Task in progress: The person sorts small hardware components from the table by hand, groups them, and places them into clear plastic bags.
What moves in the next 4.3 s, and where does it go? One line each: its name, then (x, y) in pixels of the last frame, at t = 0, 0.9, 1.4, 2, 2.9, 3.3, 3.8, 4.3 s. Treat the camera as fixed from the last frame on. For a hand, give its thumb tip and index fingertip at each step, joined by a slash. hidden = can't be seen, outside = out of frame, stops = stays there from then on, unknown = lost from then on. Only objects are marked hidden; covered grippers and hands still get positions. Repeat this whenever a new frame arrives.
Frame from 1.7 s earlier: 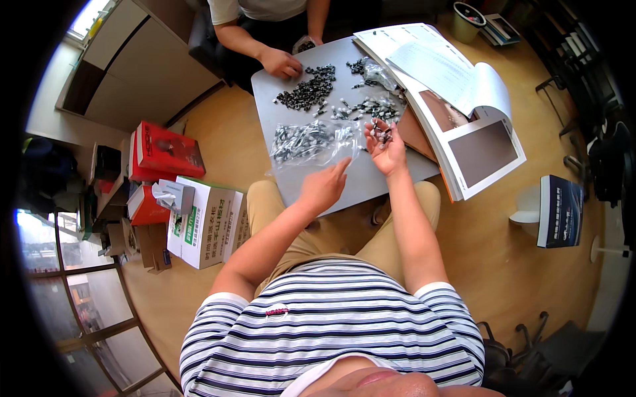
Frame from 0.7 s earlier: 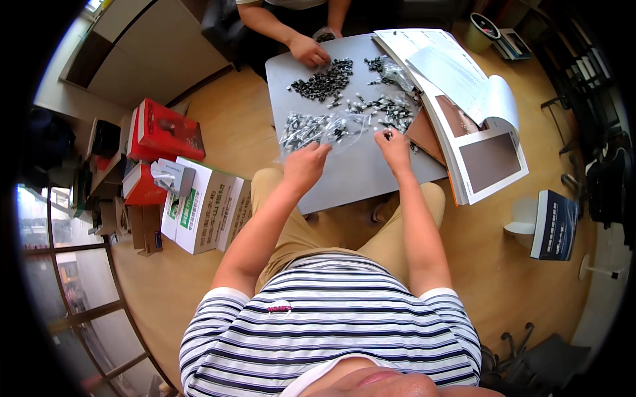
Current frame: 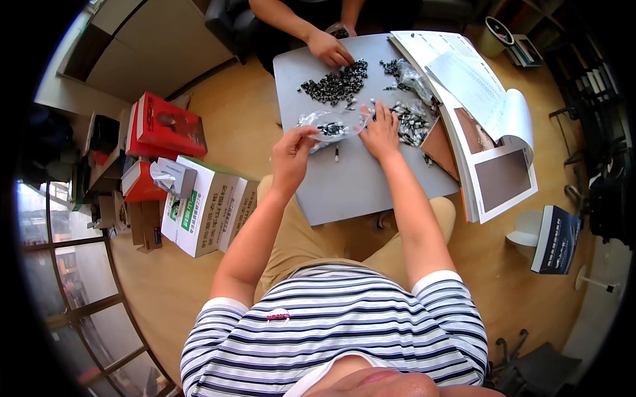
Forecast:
clear plastic bag of black-and-white components: (324, 130) (329, 144) (329, 144) (321, 141) (323, 135) (318, 136) (317, 138) (314, 141)
handful of black-and-white components: hidden (405, 149) (406, 164) (396, 161) hidden hidden hidden hidden
left hand: (308, 137)/(313, 132) (375, 186)/(375, 164) (391, 175)/(388, 171) (351, 160)/(344, 156) (297, 129)/(306, 137) (273, 130)/(285, 135) (270, 132)/(281, 136) (266, 140)/(277, 143)
right hand: (357, 129)/(364, 108) (424, 135)/(408, 126) (424, 151)/(411, 137) (410, 150)/(395, 132) (384, 118)/(382, 113) (352, 112)/(352, 103) (368, 112)/(367, 105) (369, 109)/(371, 101)

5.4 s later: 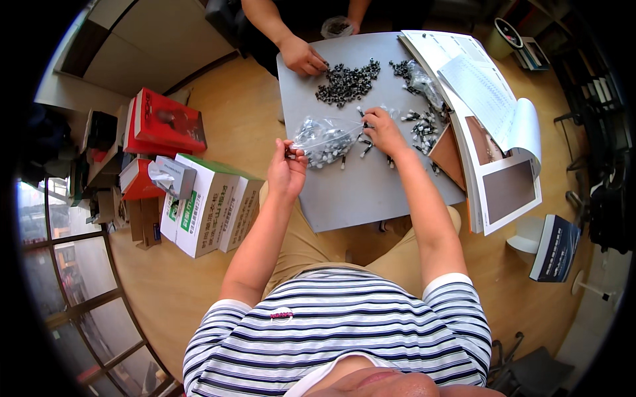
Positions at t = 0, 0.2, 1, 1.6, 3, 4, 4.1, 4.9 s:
left hand: (276, 140)/(288, 143) (277, 141)/(289, 144) (282, 147)/(293, 152) (291, 148)/(304, 156) (391, 198)/(386, 185) (348, 169)/(345, 165) (333, 150)/(329, 149) (321, 155)/(329, 161)
right hand: (368, 128)/(365, 122) (369, 126)/(367, 122) (351, 126)/(345, 122) (363, 147)/(361, 132) (460, 148)/(429, 121) (400, 142)/(401, 139) (389, 151)/(393, 143) (354, 141)/(353, 131)

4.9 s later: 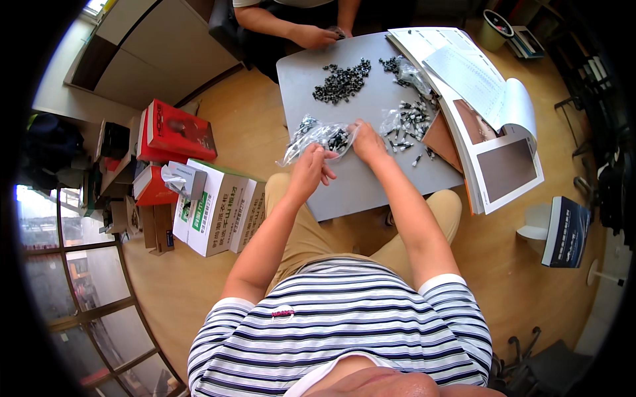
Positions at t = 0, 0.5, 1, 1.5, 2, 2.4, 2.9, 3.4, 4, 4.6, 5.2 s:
handful of black-and-white components: hidden (365, 220) (369, 225) (369, 218) (378, 224) hidden hidden hidden hidden hidden hidden
handful of black-and-white components: hidden hidden hidden hidden hidden hidden hidden (376, 218) (378, 212) (384, 192) (342, 150)
left hand: (318, 145)/(326, 152) (365, 212)/(361, 224) (370, 211)/(375, 214) (369, 210)/(375, 208) (376, 215)/(381, 222) (349, 148)/(351, 144) (375, 210)/(388, 219) (373, 202)/(392, 204) (375, 199)/(399, 196) (379, 176)/(408, 170) (335, 149)/(354, 141)
right hand: (351, 137)/(351, 128) (349, 145)/(347, 133) (365, 166)/(365, 155) (368, 221)/(370, 213) (392, 159)/(400, 149) (384, 148)/(402, 127) (381, 158)/(386, 148) (383, 225)/(385, 214) (404, 209)/(399, 203) (408, 196)/(409, 189) (415, 180)/(418, 180)

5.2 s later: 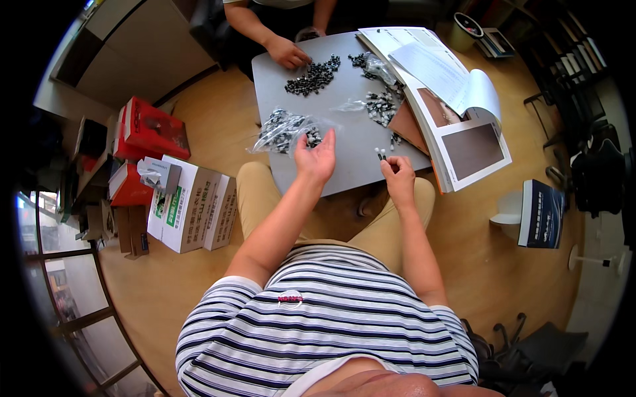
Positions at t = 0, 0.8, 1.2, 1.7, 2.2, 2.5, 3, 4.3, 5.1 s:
left hand: (306, 137)/(324, 129) (391, 137)/(388, 135) (400, 139)/(395, 132) (372, 100)/(369, 92) (371, 115)/(379, 111) (361, 106)/(366, 101) (339, 147)/(356, 149) (363, 160)/(356, 155) (329, 173)/(339, 167)
right hand: (383, 162)/(386, 163) (430, 152)/(421, 150) (439, 151)/(430, 150) (372, 152)/(384, 128) (362, 139)/(373, 117) (360, 138)/(366, 129) (372, 118)/(378, 121) (381, 138)/(377, 140) (364, 138)/(368, 133)

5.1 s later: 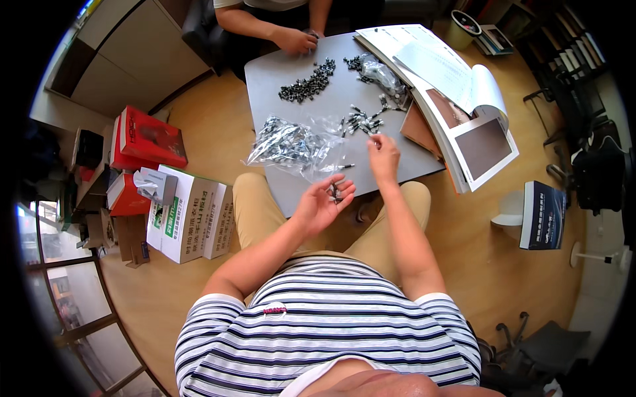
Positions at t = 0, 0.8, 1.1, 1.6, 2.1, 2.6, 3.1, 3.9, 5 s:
handful of black-and-white components: (336, 194) (350, 193) (350, 188) (347, 186) (341, 180) hidden hidden hidden hidden
left hand: (330, 183)/(341, 176) (335, 175)/(357, 171) (334, 173)/(355, 167) (332, 171)/(353, 166) (327, 166)/(341, 163) (291, 128)/(291, 122) (339, 183)/(340, 176) (338, 167)/(333, 161) (316, 144)/(335, 144)
right hand: (366, 144)/(369, 138) (370, 152)/(370, 142) (369, 164)/(375, 147) (378, 154)/(379, 148) (371, 168)/(374, 163) (361, 158)/(360, 148) (358, 138)/(355, 129) (347, 149)/(345, 138) (367, 140)/(365, 132)

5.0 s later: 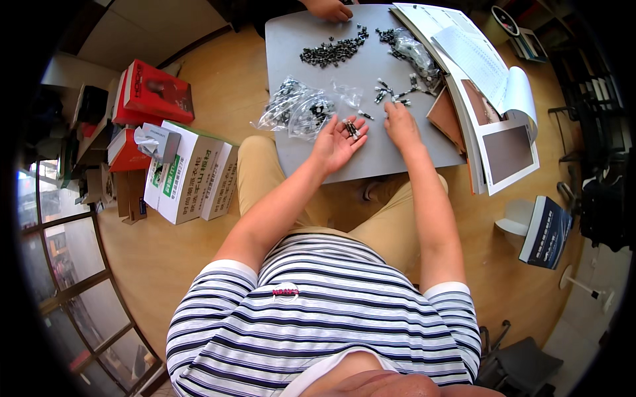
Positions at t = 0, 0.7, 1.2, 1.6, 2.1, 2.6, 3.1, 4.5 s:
handful of black-and-white components: hidden hidden hidden hidden (397, 115) (359, 139) (352, 142) hidden
left hand: (334, 115)/(354, 117) (328, 116)/(358, 116) (314, 92)/(316, 90) (353, 137)/(357, 132) (360, 125)/(373, 127) (347, 122)/(366, 123) (340, 128)/(356, 125) (374, 167)/(377, 170)
right hand: (388, 118)/(388, 109) (391, 128)/(392, 127) (387, 128)/(391, 122) (403, 106)/(402, 90) (394, 121)/(398, 115) (394, 107)/(395, 102) (363, 130)/(368, 127) (395, 98)/(389, 78)

